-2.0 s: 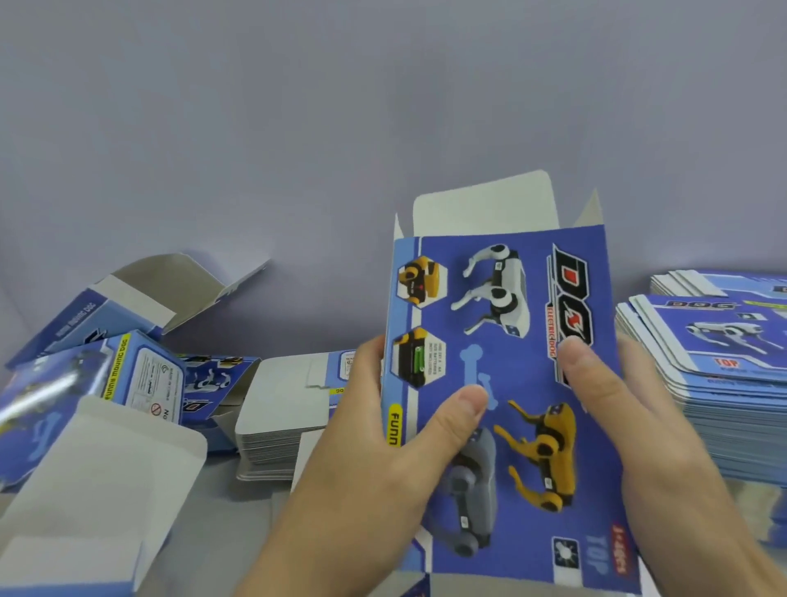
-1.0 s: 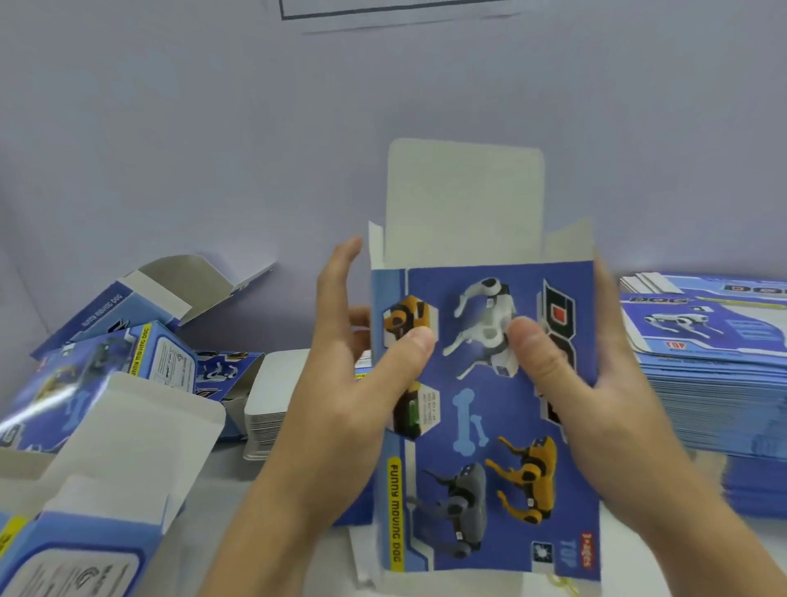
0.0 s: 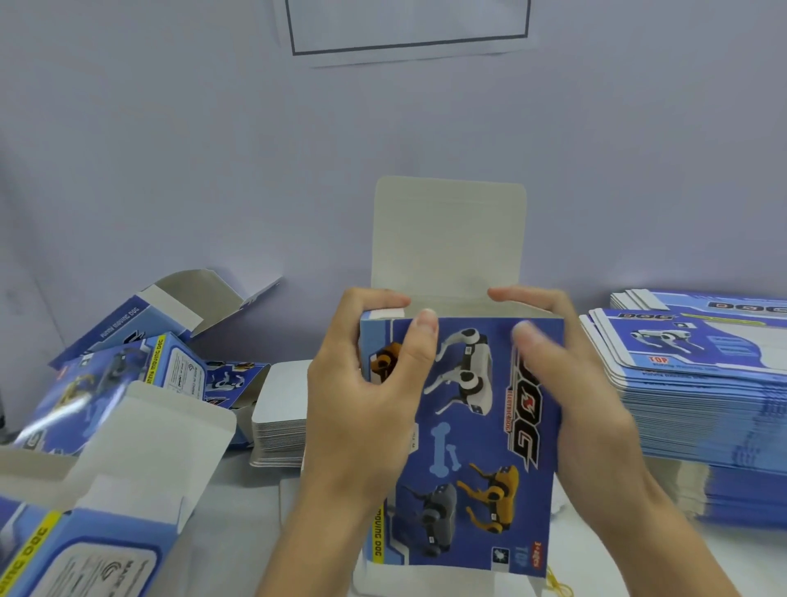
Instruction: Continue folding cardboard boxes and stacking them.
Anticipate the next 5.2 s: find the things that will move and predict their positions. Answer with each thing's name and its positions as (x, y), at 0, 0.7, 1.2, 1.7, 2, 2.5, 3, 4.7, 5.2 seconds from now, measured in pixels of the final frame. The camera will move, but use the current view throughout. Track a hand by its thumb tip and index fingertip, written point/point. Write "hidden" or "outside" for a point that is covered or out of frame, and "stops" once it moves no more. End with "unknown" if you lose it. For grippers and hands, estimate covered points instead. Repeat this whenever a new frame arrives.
blue robot dog toy box: (465, 431) (460, 449) (464, 452) (460, 451) (455, 443) (527, 418) (496, 513) (516, 461) (496, 385)
left hand: (432, 303)/(420, 316) (371, 321)/(369, 256) (367, 316)/(388, 246) (358, 310)/(396, 315) (332, 322)/(378, 316) (360, 287)/(401, 287) (393, 378)/(395, 352) (428, 287)/(412, 272) (361, 221)/(389, 182)
right hand: (503, 322)/(486, 305) (532, 332)/(511, 257) (530, 336)/(492, 287) (528, 318)/(499, 323) (556, 314)/(482, 312) (655, 263)/(626, 260) (532, 360)/(506, 338) unknown

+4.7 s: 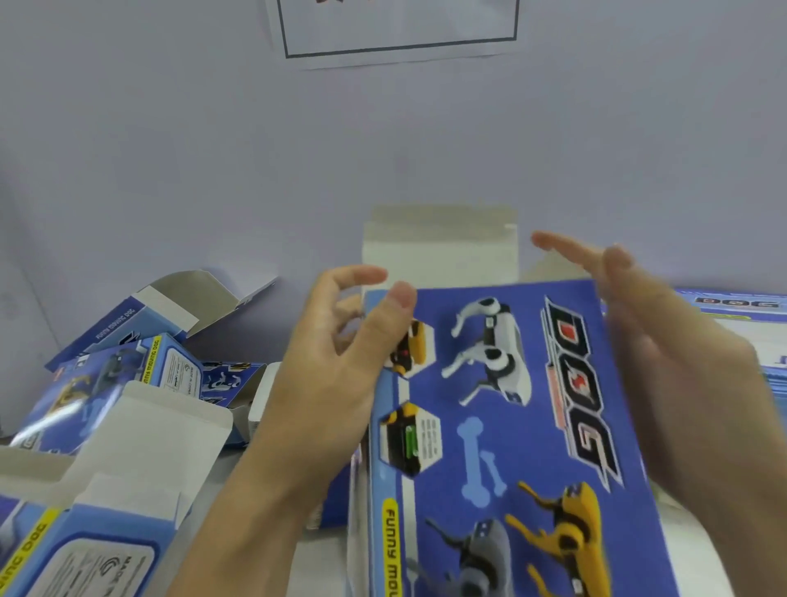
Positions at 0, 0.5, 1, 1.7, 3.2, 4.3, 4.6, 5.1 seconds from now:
blue robot dog toy box: (504, 449) (481, 374) (450, 419) (457, 427) hidden (447, 543) outside (522, 564)
left hand: (418, 283)/(404, 269) (351, 219)/(378, 182) (380, 270)/(385, 292) (330, 207)/(328, 157) unknown

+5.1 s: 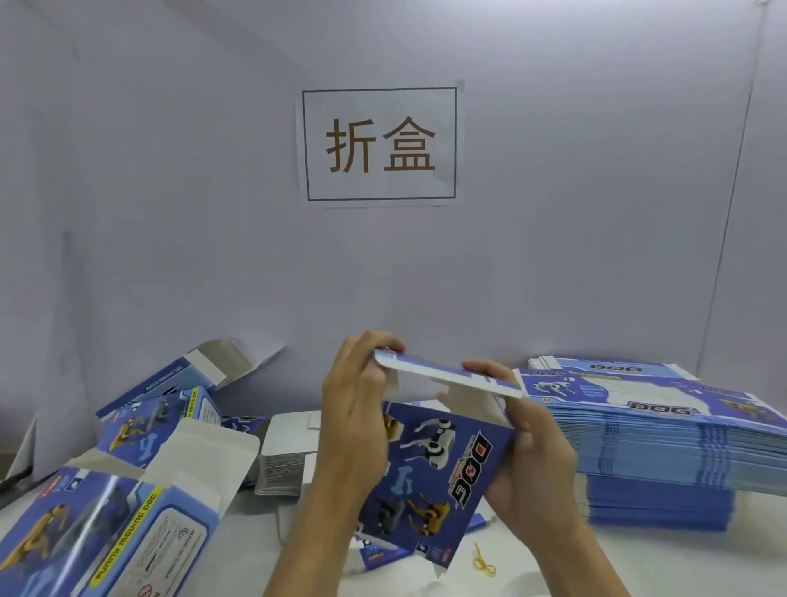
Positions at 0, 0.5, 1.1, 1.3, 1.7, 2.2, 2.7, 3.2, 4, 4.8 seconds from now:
blue robot dog toy box: (430, 468) (394, 459) (407, 452) (421, 447) (417, 456) (424, 461) (426, 466) (424, 466) (411, 469) (311, 346)
left hand: (381, 358)/(410, 356) (355, 356)/(362, 334) (373, 337)/(380, 312) (387, 339)/(396, 324) (363, 346)/(379, 350) (361, 346)/(393, 353) (386, 358)/(404, 350) (391, 372)/(405, 362) (379, 367)/(390, 365) (253, 351)/(226, 372)
right hand: (493, 390)/(462, 373) (437, 367)/(425, 344) (456, 351)/(441, 339) (465, 345)/(454, 343) (458, 368)/(440, 357) (465, 370)/(451, 366) (467, 374)/(456, 363) (471, 375)/(460, 371) (452, 368)/(435, 374) (439, 366)/(422, 390)

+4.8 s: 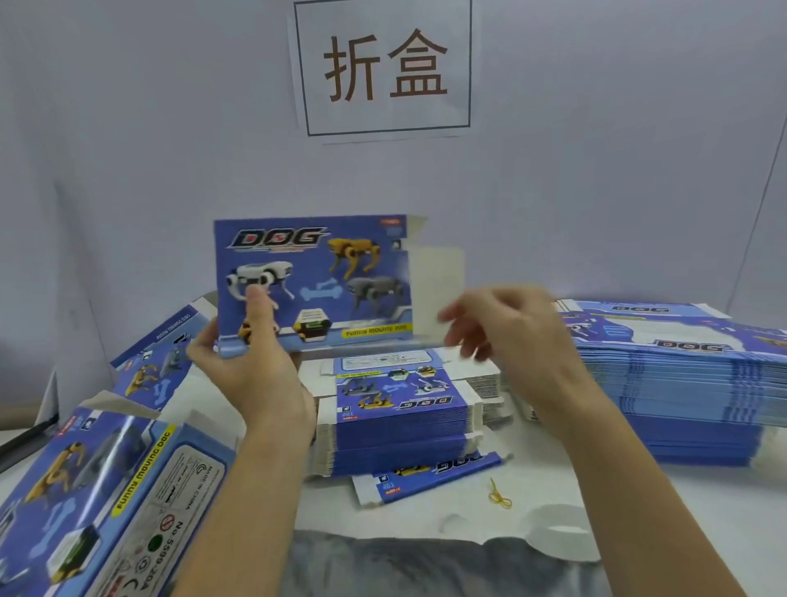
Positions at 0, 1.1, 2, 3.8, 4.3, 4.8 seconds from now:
blue robot dog toy box: (317, 283) (436, 453) (436, 470) hidden hidden (440, 513)
left hand: (255, 287)/(230, 311) (402, 339)/(408, 341) (389, 372)/(389, 328) unknown
right hand: (456, 297)/(438, 323) (445, 394)/(473, 335) (476, 385)/(468, 338) unknown

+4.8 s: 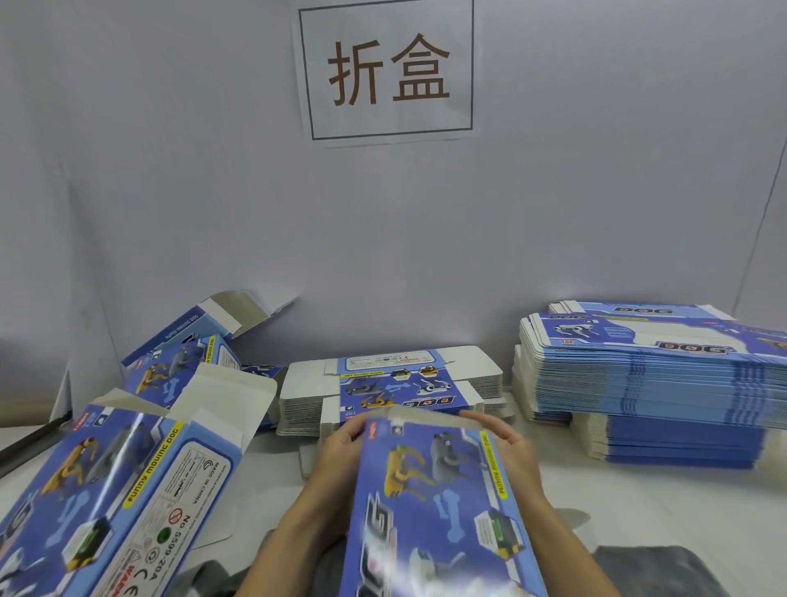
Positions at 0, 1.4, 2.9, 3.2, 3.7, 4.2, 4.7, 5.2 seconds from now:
flat blue box blank: (396, 380) (396, 384) (424, 392) (429, 388) (430, 395) (428, 384) (430, 369) (429, 379)
open-ended blue robot dog box: (111, 505) (111, 505) (111, 505) (111, 505) (111, 505) (63, 504) (159, 252) (415, 440)
left hand: (377, 422)/(404, 438) (347, 413)/(359, 399) (449, 442)/(442, 447) (366, 402)/(379, 405) (303, 403)/(285, 373) (244, 428)/(231, 421) (172, 220)/(130, 258) (408, 368)/(391, 379)
right hand: (469, 444)/(459, 425) (475, 449)/(458, 430) (471, 401)/(441, 407) (460, 416)/(457, 404) (465, 420)/(461, 410) (460, 419)/(455, 409) (464, 413)/(462, 407) unknown

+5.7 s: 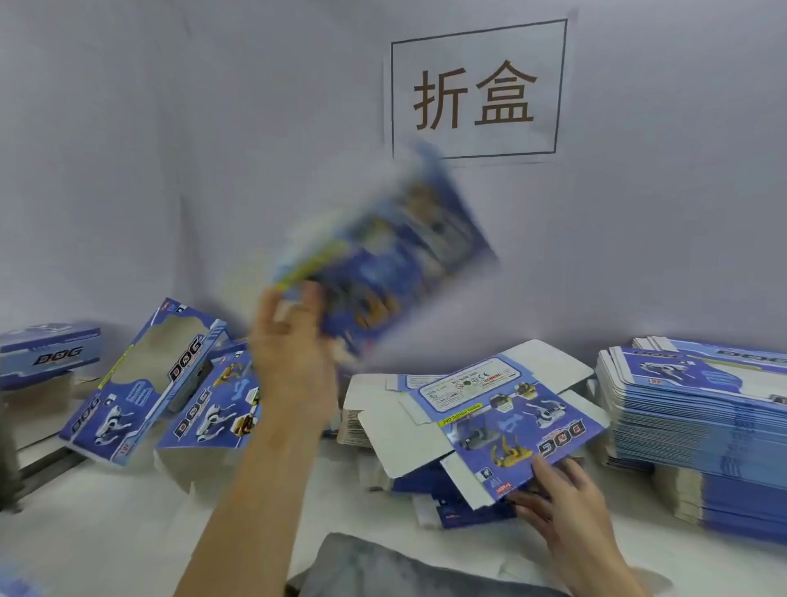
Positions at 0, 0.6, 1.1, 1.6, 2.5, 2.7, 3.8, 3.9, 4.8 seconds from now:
open-ended blue robot dog box: (219, 412) (213, 414) (251, 400) (469, 339) (489, 290) (99, 201) hidden hidden hidden
long blue window box: (305, 339) (305, 339) (305, 339) (305, 339) (305, 339) (305, 339) (282, 353) (280, 353) (549, 425)
left hand: (324, 291)/(329, 282) (274, 444)/(221, 403) (260, 406)/(249, 379) (443, 352)/(456, 321) (395, 326)/(401, 312) (295, 308)/(254, 309) (314, 369)/(331, 347) (313, 369)/(324, 355) (488, 398)/(482, 398)
right hand: (522, 452)/(519, 454) (527, 455)/(523, 454) (527, 454)/(524, 452) (554, 398)/(532, 402) (610, 474)/(577, 454) (589, 474)/(561, 457) (549, 467)/(527, 462) (547, 468)/(528, 462) (550, 504)/(526, 485)

